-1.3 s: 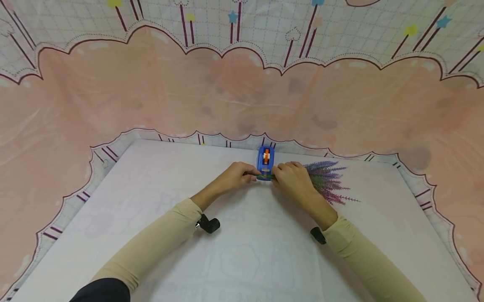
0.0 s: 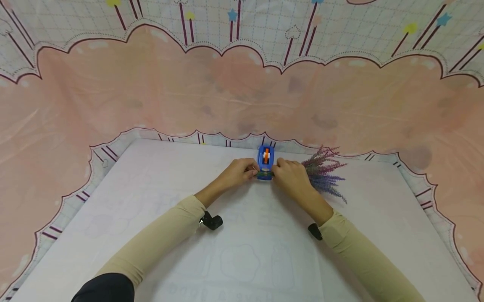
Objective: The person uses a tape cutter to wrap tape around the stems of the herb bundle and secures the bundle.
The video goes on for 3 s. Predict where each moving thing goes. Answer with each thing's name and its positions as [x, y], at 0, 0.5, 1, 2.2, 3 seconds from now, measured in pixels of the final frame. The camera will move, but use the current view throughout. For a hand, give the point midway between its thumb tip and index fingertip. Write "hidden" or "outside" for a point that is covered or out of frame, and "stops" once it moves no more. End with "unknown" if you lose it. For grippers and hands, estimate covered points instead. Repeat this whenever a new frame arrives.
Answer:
right hand: [270, 172] [266, 174] [265, 173] [263, 173] [267, 185]

